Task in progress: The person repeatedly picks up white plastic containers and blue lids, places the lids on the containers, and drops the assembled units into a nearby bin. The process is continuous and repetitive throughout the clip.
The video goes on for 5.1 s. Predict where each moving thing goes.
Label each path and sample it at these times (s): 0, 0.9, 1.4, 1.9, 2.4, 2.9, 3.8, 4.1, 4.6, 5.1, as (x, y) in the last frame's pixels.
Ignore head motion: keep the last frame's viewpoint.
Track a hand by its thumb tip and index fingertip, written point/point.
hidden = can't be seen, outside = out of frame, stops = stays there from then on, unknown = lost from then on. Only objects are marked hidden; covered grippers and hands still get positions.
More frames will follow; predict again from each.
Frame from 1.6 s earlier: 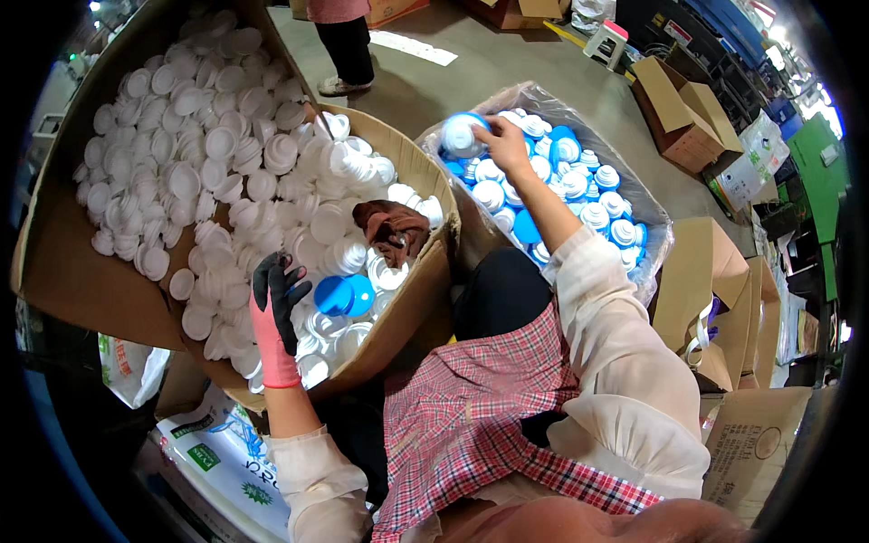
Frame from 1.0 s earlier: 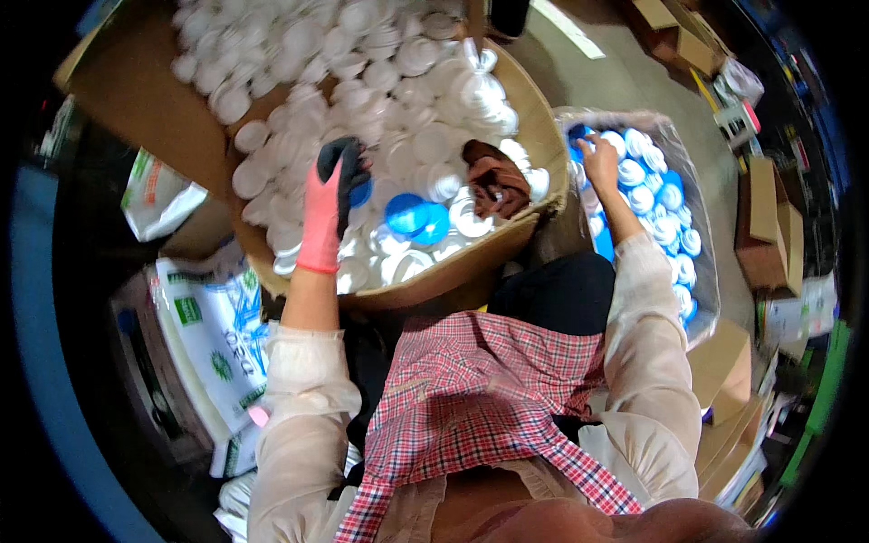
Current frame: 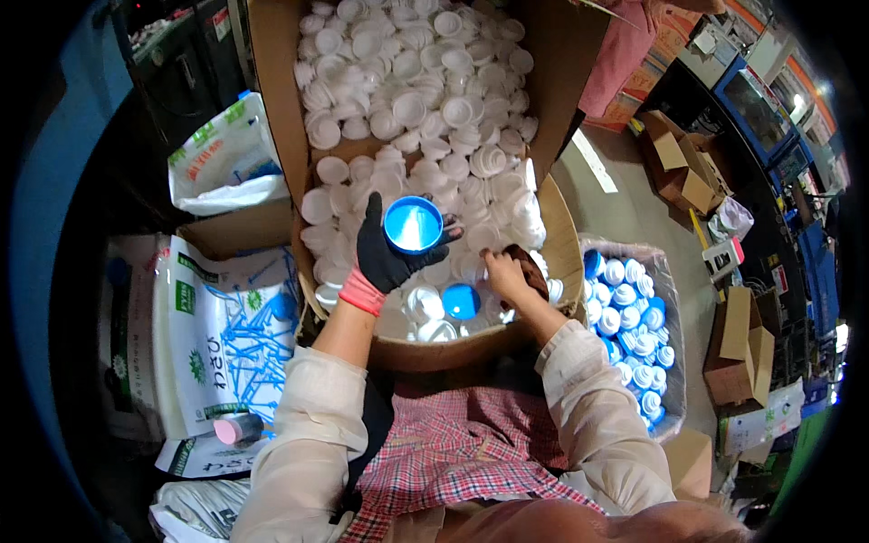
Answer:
blue plastic lid: (413, 224) (454, 254) (442, 224) (455, 232) (470, 234) (471, 236) (494, 235) (595, 266) hidden hidden
white plastic container: hidden (485, 300) (532, 221) (483, 245) (477, 243) (473, 245) (494, 242) (598, 266) (585, 266) hidden
left hand: (372, 192)/(431, 196) (434, 217)/(473, 233) (401, 202)/(447, 193) (468, 258)/(461, 217) (457, 249)/(466, 211) (475, 254)/(472, 217) (465, 248)/(469, 237) (453, 242)/(456, 234) (440, 230)/(440, 227) (427, 227)/(429, 220)
right hand: (482, 281)/(484, 253) (498, 322)/(473, 287) (541, 249)/(542, 201) (478, 273)/(497, 221) (473, 271)/(490, 222) (486, 256)/(489, 215) (516, 224)/(509, 222) (611, 264)/(614, 264) (587, 257)/(590, 251) (464, 319)/(446, 291)

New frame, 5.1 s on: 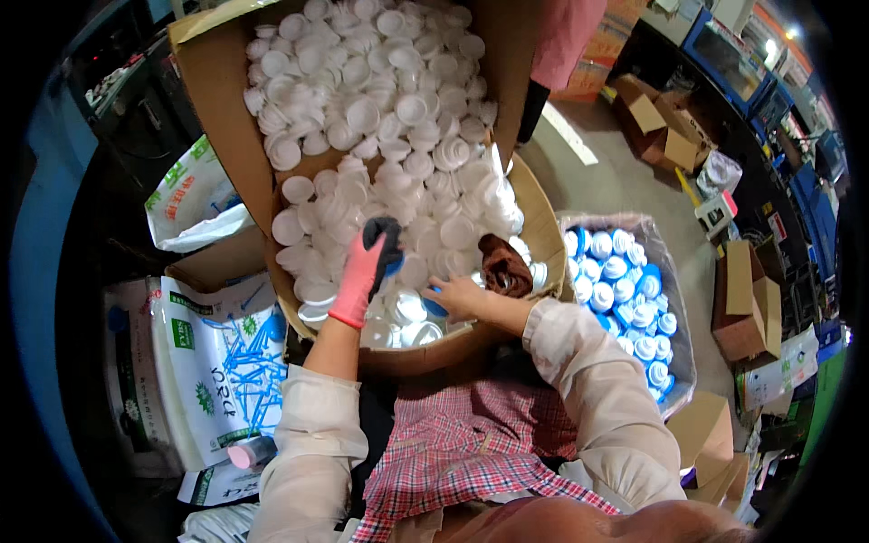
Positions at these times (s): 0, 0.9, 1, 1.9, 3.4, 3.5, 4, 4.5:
blue plastic lid: (436, 300) (407, 279) (412, 274) (402, 235) (388, 240) (395, 242) (412, 247) (421, 252)
white plastic container: hidden hidden hidden (463, 234) (458, 230) (451, 236) (449, 246) (432, 253)
left hand: (392, 231)/(395, 224) (406, 283)/(401, 251) (406, 277)/(400, 249) (361, 215)/(406, 197) (337, 212)/(396, 196) (345, 215)/(402, 201) (380, 224)/(419, 210) (440, 269)/(423, 225)
right hand: (450, 315)/(428, 290) (426, 267)/(428, 272) (428, 259)/(426, 269) (475, 236)/(463, 213) (470, 258)/(461, 208) (460, 257)/(450, 216) (450, 273)/(454, 220) (444, 281)/(432, 235)

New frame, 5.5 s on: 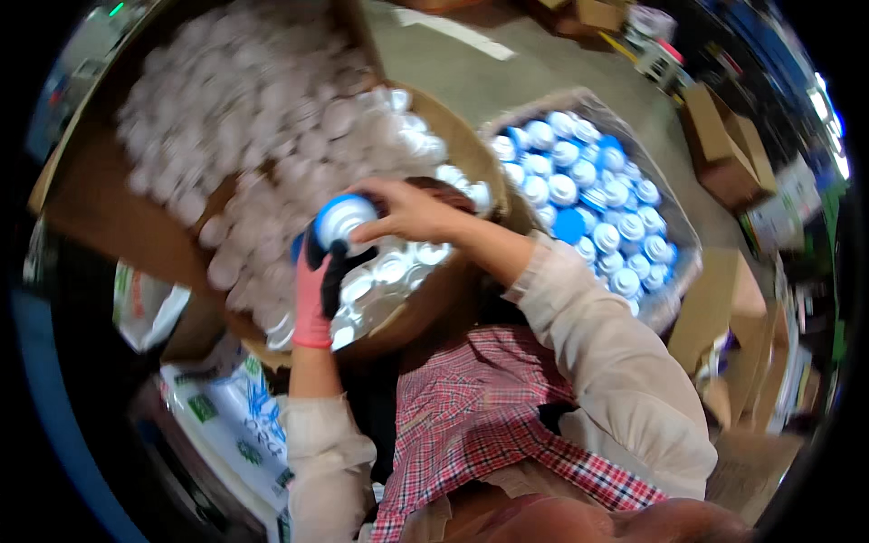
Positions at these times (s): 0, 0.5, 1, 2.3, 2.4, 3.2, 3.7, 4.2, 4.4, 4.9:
blue plastic lid: (342, 221) (591, 198) hidden hidden hidden hidden hidden hidden hidden hidden
blue plastic lid: (299, 248) (299, 248) hidden (299, 242) (304, 242) (325, 226) (316, 236) (336, 233) (330, 235) (340, 224)
white plastic container: (350, 227) (593, 197) hidden hidden hidden hidden hidden hidden hidden hidden
white plastic container: hidden hidden hidden (357, 199) (359, 203) (364, 270) (335, 239) (321, 244) (322, 243) (340, 233)
left hand: (335, 242)/(328, 220) (336, 230)/(342, 221) (313, 236)/(312, 225) (247, 244)/(287, 210) (248, 246)/(289, 211) (274, 237)/(301, 203) (327, 248)/(313, 214) (324, 243)/(318, 216) (344, 250)/(310, 219) (334, 247)/(324, 217)
right hand: (355, 238)/(345, 200) (583, 197)/(603, 180) (571, 195)/(585, 183) (373, 226)/(361, 188) (376, 228)/(360, 173) (392, 280)/(346, 263) (356, 268)/(325, 213) (350, 264)/(313, 227) (351, 263)/(316, 226) (349, 247)/(338, 202)

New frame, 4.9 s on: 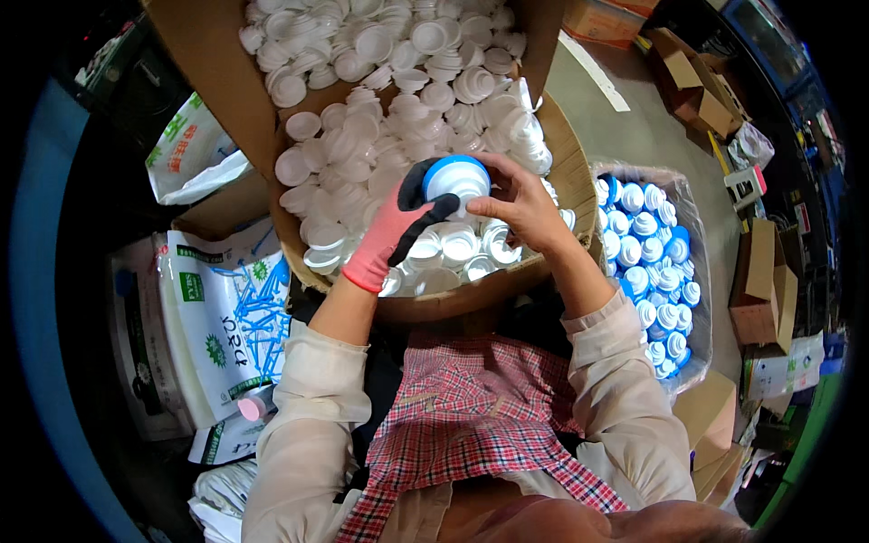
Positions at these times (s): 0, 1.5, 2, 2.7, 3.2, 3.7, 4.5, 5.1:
blue plastic lid: (455, 181) (601, 353) hidden hidden hidden hidden hidden hidden
white plastic container: (459, 189) (602, 354) hidden hidden hidden hidden hidden hidden
blue plastic lid: hidden hidden hidden (316, 286) (316, 286) (303, 279) (418, 249) (418, 249)
blue plastic lid: hidden hidden hidden (285, 240) (285, 240) (285, 240) (296, 233) (266, 229)
left hand: (451, 198)/(445, 166) (428, 184)/(429, 179) (262, 209)/(257, 192) (314, 294)/(305, 261) (301, 288)/(305, 263) (311, 286)/(295, 267) (305, 243)/(288, 220) (275, 226)/(255, 227)
right hand: (466, 206)/(468, 159) (598, 358)/(612, 344) (635, 302)/(641, 289) (426, 273)/(426, 267) (426, 269)/(426, 268) (425, 274)/(425, 271) (434, 279)/(436, 280) (433, 280)/(433, 280)

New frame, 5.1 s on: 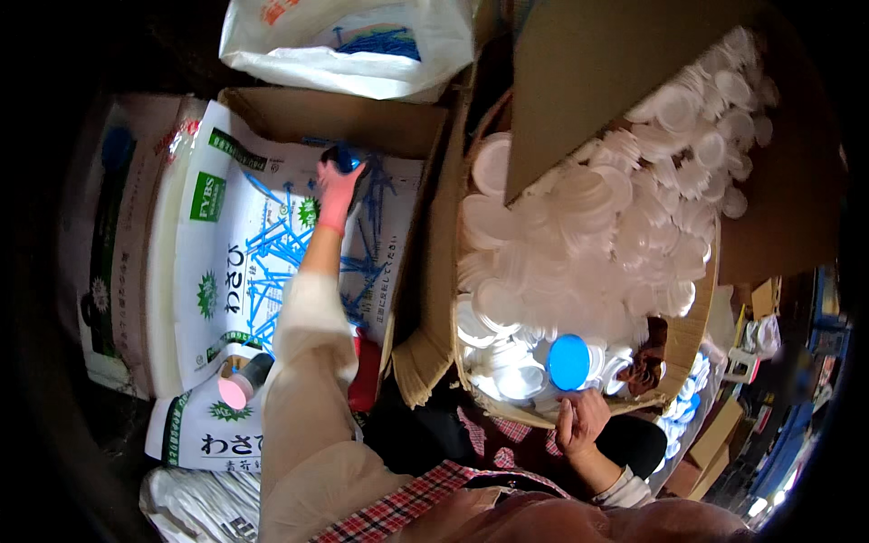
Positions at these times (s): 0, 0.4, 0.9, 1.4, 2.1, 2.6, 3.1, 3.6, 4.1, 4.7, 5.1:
blue plastic lid: (345, 160) (541, 330) (576, 312) (576, 312) (576, 312) (576, 312) (576, 312) (576, 312) (569, 312) (664, 380) (656, 374)
blue plastic lid: (334, 144) (334, 144) (284, 147) (221, 155) (430, 364) (680, 379) (697, 407) (653, 379) (647, 390) stops
blue plastic lid: (117, 145) (117, 145) (117, 145) (117, 145) (509, 287) (554, 361) (577, 401) stops
brown cloth: (645, 364) (645, 364) (645, 364) (645, 364) (645, 364) (663, 366) (690, 390) (664, 390) (656, 391) (648, 415) (642, 398)
left hand: (363, 167)/(332, 150) (517, 387)/(549, 300) (388, 163)/(366, 132) (240, 163)/(195, 138) (422, 393)/(455, 312) (677, 314)/(680, 321) (682, 383)/(682, 358) (634, 329)/(639, 291) (554, 319)/(568, 276) (644, 384)/(654, 363) (654, 347)/(658, 329)
right hand: (566, 402)/(565, 401) (567, 392)/(567, 391) (567, 402)/(567, 402) (573, 395)/(570, 399) (578, 392)/(590, 381) (672, 349)/(674, 338) (642, 406)/(657, 396) (667, 374)/(681, 355) (659, 371)/(669, 355) (629, 408)/(637, 401) (642, 383)/(650, 368)

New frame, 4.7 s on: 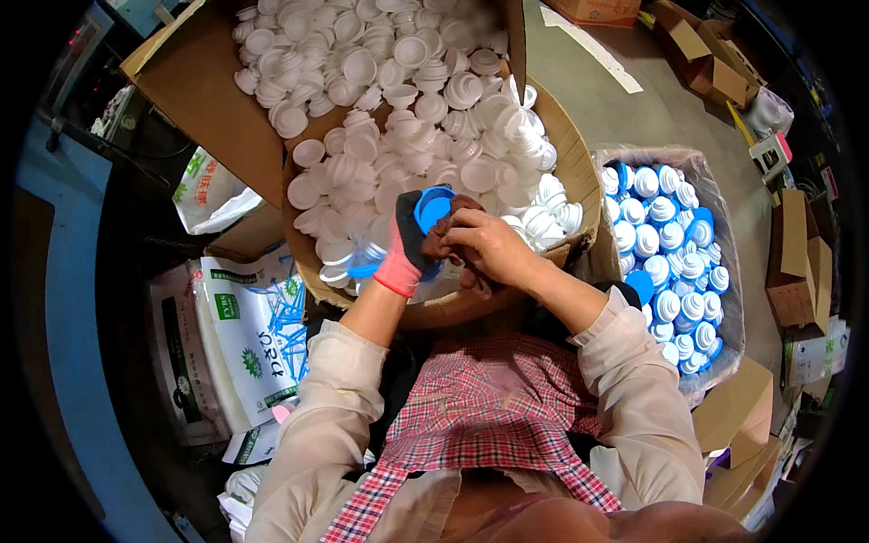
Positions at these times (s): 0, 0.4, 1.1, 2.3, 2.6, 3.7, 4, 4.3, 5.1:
blue plastic lid: hidden hidden (424, 257) (451, 195) (451, 195) hidden hidden hidden hidden
blue plastic lid: (436, 210) (463, 213) (477, 194) (477, 194) (477, 194) hidden hidden hidden hidden
blue plastic lid: (364, 270) (364, 270) (364, 270) (364, 270) (364, 270) (391, 241) (429, 231) (430, 223) (375, 193)
brown cloth: (459, 244) (487, 239) (503, 242) (504, 237) (470, 239) (481, 239) (461, 224) (442, 259) (448, 234)
left hand: (461, 227)/(457, 207) (455, 198)/(459, 184) (431, 251)/(413, 224) (438, 275)/(419, 244) (461, 237)/(464, 206) (378, 235)/(370, 229) (436, 218)/(434, 203) (404, 193)/(442, 203) (350, 172)/(394, 152)
right hand: (461, 253)/(452, 242) (497, 229)/(486, 213) (507, 231)/(499, 218) (510, 224)/(503, 208) (478, 224)/(470, 203) (490, 223)/(478, 205) (471, 228)/(456, 211) (438, 258)/(427, 246) (518, 155)/(530, 126)

